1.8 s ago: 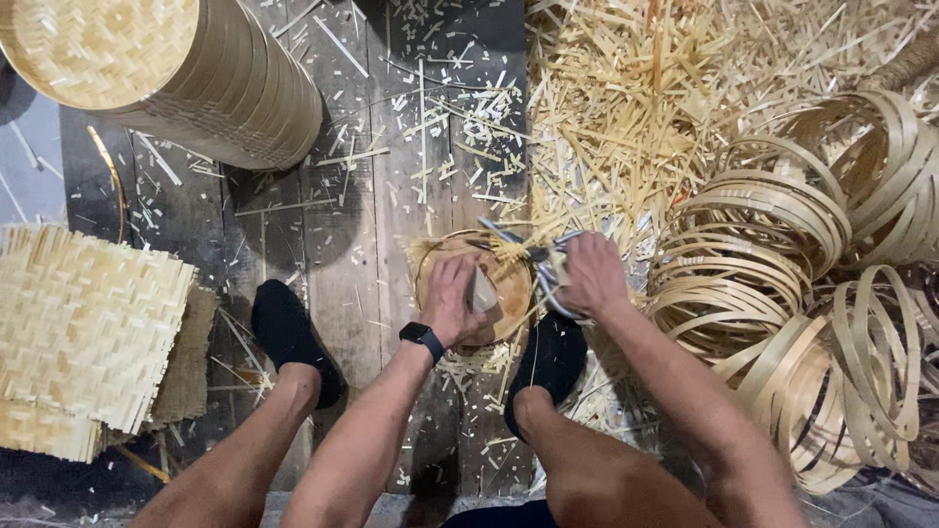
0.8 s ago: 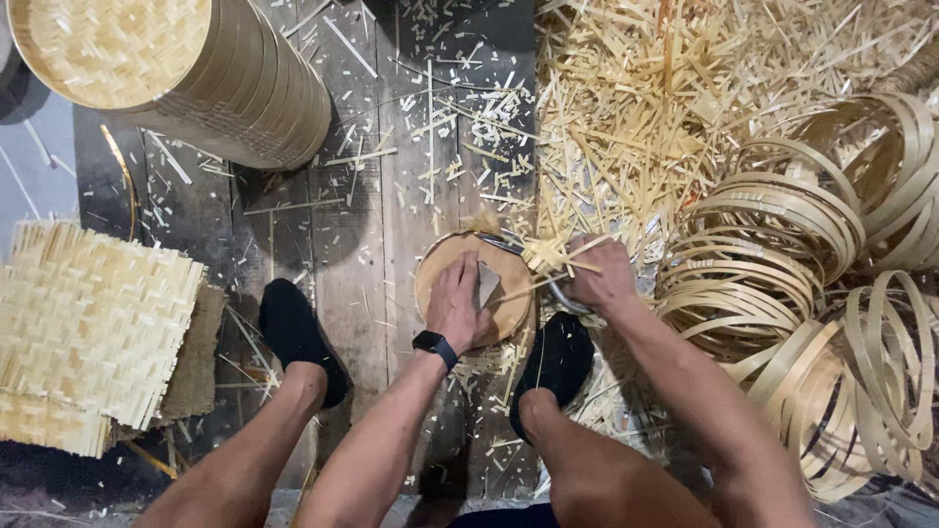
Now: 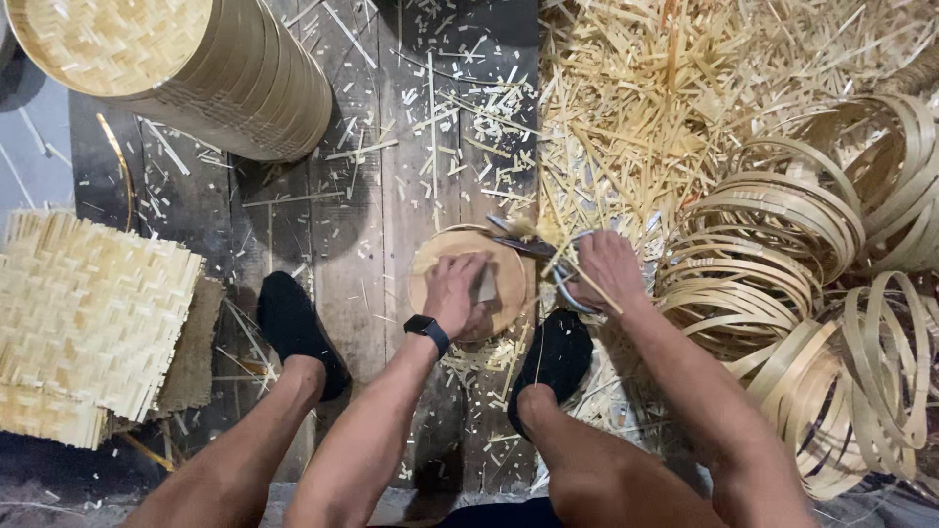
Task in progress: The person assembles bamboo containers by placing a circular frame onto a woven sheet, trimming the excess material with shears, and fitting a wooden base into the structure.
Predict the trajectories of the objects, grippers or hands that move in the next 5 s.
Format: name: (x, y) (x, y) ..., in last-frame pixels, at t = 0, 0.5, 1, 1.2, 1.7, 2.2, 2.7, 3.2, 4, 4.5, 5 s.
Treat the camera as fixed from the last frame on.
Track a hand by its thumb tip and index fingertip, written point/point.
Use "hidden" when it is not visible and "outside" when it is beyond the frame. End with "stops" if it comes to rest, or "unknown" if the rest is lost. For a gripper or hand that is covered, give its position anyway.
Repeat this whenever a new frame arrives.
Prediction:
large metal shears: (546, 255) (548, 253) (571, 242) (573, 248) (612, 219) (619, 218) stops
round wooden mold with block handle: (472, 285) (472, 289) (469, 291) (471, 295) (475, 289) (488, 310) (484, 303) (483, 294) (481, 285) (487, 288) (479, 273)
round woven bamboo tray: (472, 285) (472, 289) (469, 291) (471, 295) (475, 289) (488, 307) (487, 294) (486, 278) (479, 268) (487, 271) (475, 259)
bunch of bamboo trimmings: (555, 242) (557, 251) (579, 262) hidden hidden hidden hidden hidden hidden hidden hidden
left hand: (482, 309)/(490, 252) (476, 318)/(506, 281) (470, 327)/(504, 294) (471, 330)/(502, 302) (486, 318)/(494, 263) (493, 270)/(481, 257) (469, 271)/(462, 254) (483, 277)/(477, 259) (465, 278)/(465, 256) (467, 283)/(471, 258) (439, 276)/(438, 253)
right hand: (572, 270)/(593, 258) (573, 271)/(589, 256) (588, 263)/(613, 260) (578, 256)/(595, 251) (600, 254)/(633, 231) (525, 290)/(531, 284) (519, 287)/(528, 273) (513, 285)/(510, 265) (508, 274)/(504, 256) (517, 281)/(513, 260) (524, 271)/(522, 237)

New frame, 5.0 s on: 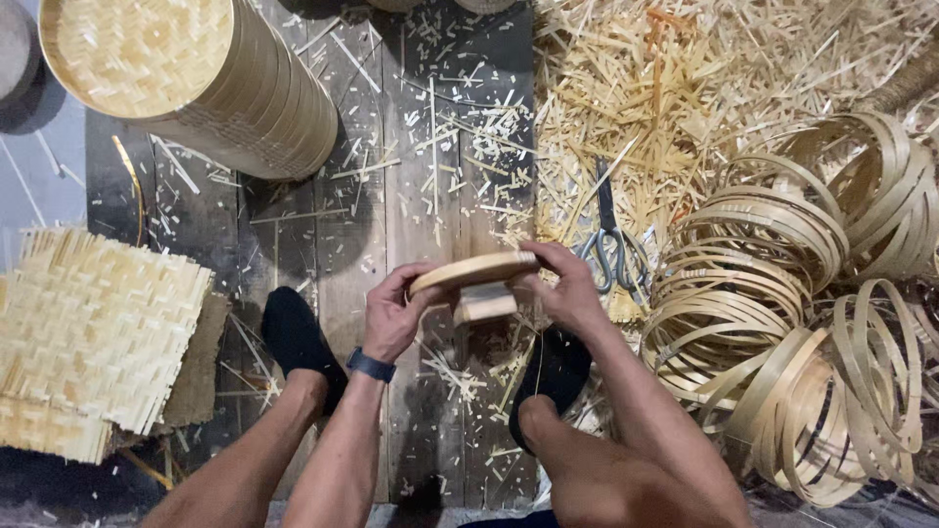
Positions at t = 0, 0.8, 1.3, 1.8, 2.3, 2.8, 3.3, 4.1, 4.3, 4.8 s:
round wooden mold with block handle: (477, 285) (485, 282) (486, 285) (485, 262) (483, 260) (480, 266) stops
round woven bamboo tray: (472, 271) (480, 288) (478, 276) (480, 253) (480, 250) (477, 255) (471, 257) (470, 253) (467, 259) (464, 251)
left hand: (439, 287)/(437, 265) (481, 279)/(467, 250) (473, 292)/(468, 261) (454, 243)/(457, 237) (451, 232)/(451, 234) (452, 229)/(453, 232) (449, 240)/(452, 231) (440, 236)/(444, 237) (458, 240)/(456, 247) (454, 228)/(448, 227)
right hand: (521, 283)/(517, 250) (493, 310)/(526, 244) (480, 300)/(501, 274) (476, 288)/(497, 279) (471, 289)/(493, 276) (465, 289)/(485, 272) (463, 297)/(489, 281) (465, 291)/(487, 271) (463, 317)/(481, 280) (460, 311)/(481, 275)

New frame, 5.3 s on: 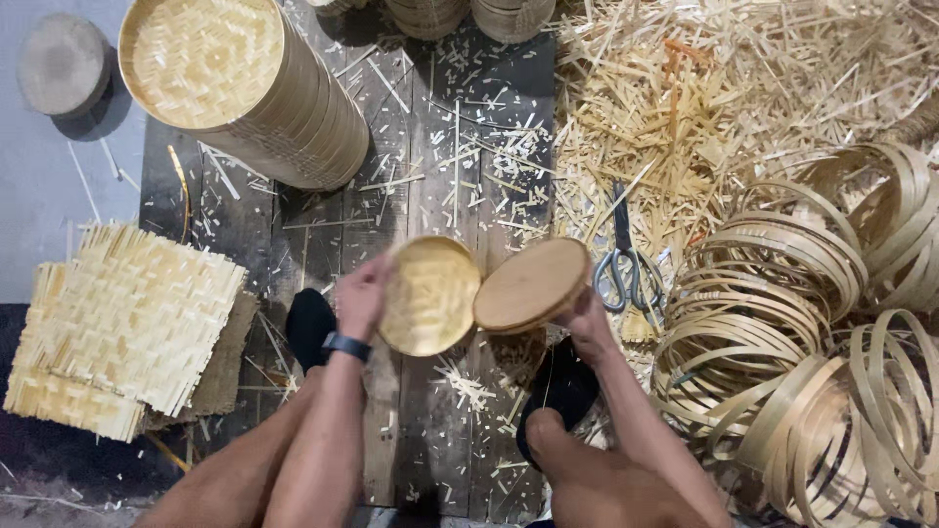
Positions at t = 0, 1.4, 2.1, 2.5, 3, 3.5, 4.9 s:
round wooden mold with block handle: (531, 286) (498, 332) stops
round woven bamboo tray: (428, 296) (496, 313) (490, 277) (488, 285) (485, 287) (488, 268) (174, 3)
left hand: (387, 263)/(382, 258) (451, 279)/(453, 272) (444, 315)/(437, 301) (450, 330)/(442, 326) (437, 317)/(435, 316) (448, 320)/(469, 309) (225, 93)/(213, 53)
right hand: (540, 311)/(541, 280) (525, 257)/(530, 259) (545, 300)/(549, 295) (539, 312)/(547, 309) (536, 311)/(541, 307) (575, 363)/(573, 366) (579, 353)/(585, 362)

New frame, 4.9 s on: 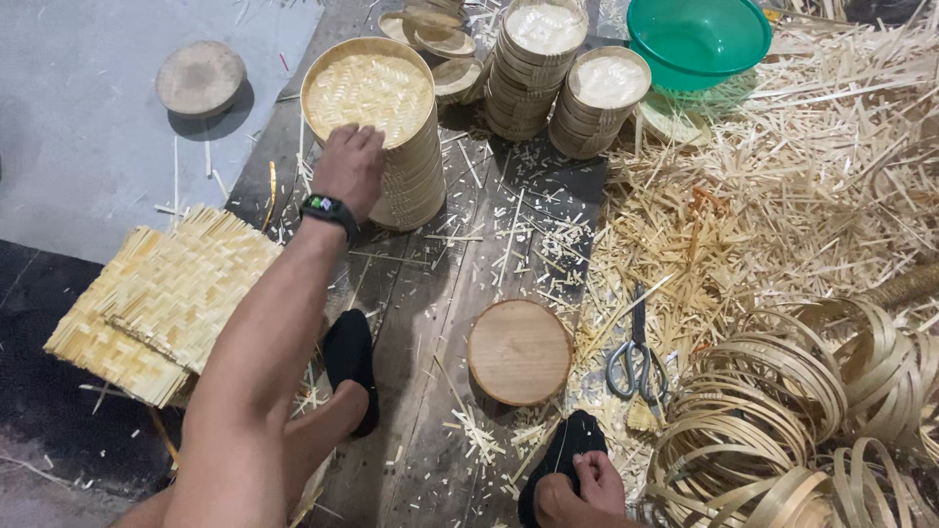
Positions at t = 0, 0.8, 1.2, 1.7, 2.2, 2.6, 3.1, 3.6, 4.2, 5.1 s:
round woven bamboo tray: (368, 94) (376, 116) stops
square woven bamboo sheet: (198, 286) (290, 254) (521, 345) (525, 345) (525, 345) (525, 345) (525, 345) (524, 344) (511, 334) (527, 349)
left hand: (375, 156)/(381, 130) (292, 261)/(290, 271) (519, 400)/(519, 387) (429, 396)/(408, 360) (443, 416)/(411, 361) (448, 438)/(410, 358) (439, 404)/(414, 362) (477, 336)/(470, 331) (478, 346)/(465, 342) (480, 353)/(467, 349)
right hand: (573, 451)/(577, 461) (573, 453)/(580, 467) (590, 420)/(597, 425) (497, 203)/(505, 199) (453, 173)/(461, 169) (478, 177)/(478, 169) (591, 334)/(612, 319) (572, 361)/(584, 361) (467, 231)/(471, 227) (572, 374)/(577, 381)

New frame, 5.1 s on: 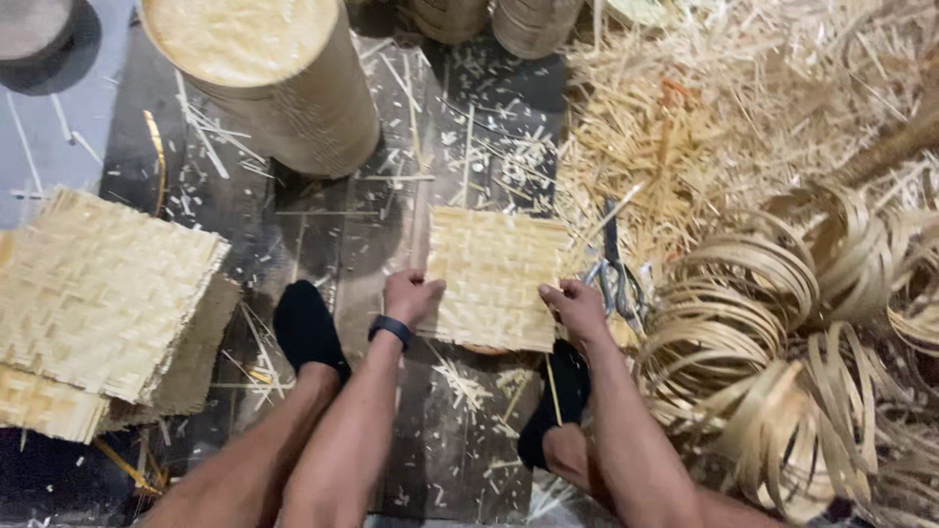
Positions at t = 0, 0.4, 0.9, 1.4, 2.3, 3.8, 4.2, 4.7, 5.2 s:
bamboo hoop: hidden hidden hidden hidden (890, 368) (615, 441) (600, 428) (556, 304) (558, 304)
left hand: (442, 285)/(428, 282) (440, 290)/(427, 290) (436, 292)/(420, 281) (486, 343)/(474, 343) (496, 359)/(504, 371) (556, 255)/(549, 330) (541, 268)/(546, 338) (489, 210)/(507, 240) (486, 211)/(475, 239)
right hand: (542, 291)/(547, 297) (540, 292)/(548, 295) (536, 296)/(549, 299) (538, 297)/(551, 300) (848, 358)/(857, 359) (567, 337)/(600, 333) (550, 331)/(565, 317) (672, 250)/(634, 264) (662, 239)/(666, 278)

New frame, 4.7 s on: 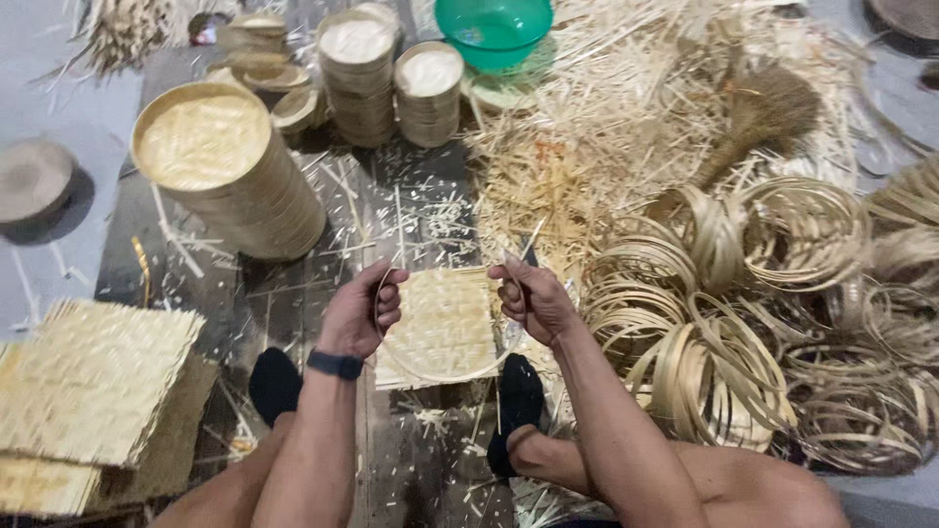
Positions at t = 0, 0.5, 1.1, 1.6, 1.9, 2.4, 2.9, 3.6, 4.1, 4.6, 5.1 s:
bamboo hoop: (446, 320) (450, 321) (432, 301) (433, 325) (432, 327) (434, 331) (434, 335) (442, 315) (438, 326) (439, 334) (438, 333)
left hand: (381, 261)/(399, 280) (386, 265)/(380, 286) (368, 291)/(368, 292) (385, 334)/(375, 328) (385, 339)/(376, 334) (388, 342)/(377, 336) (383, 341)/(377, 341) (437, 272)/(437, 266) (434, 281)/(433, 279) stops
right hand: (516, 262)/(497, 279) (505, 255)/(519, 283) (485, 295)/(490, 287) (479, 308)/(484, 302) (478, 307)/(482, 305) (481, 313)/(484, 309) (479, 317)/(484, 315) (414, 371)/(420, 324) (421, 378)/(429, 344) (446, 381)/(450, 378) (444, 375)/(446, 373)

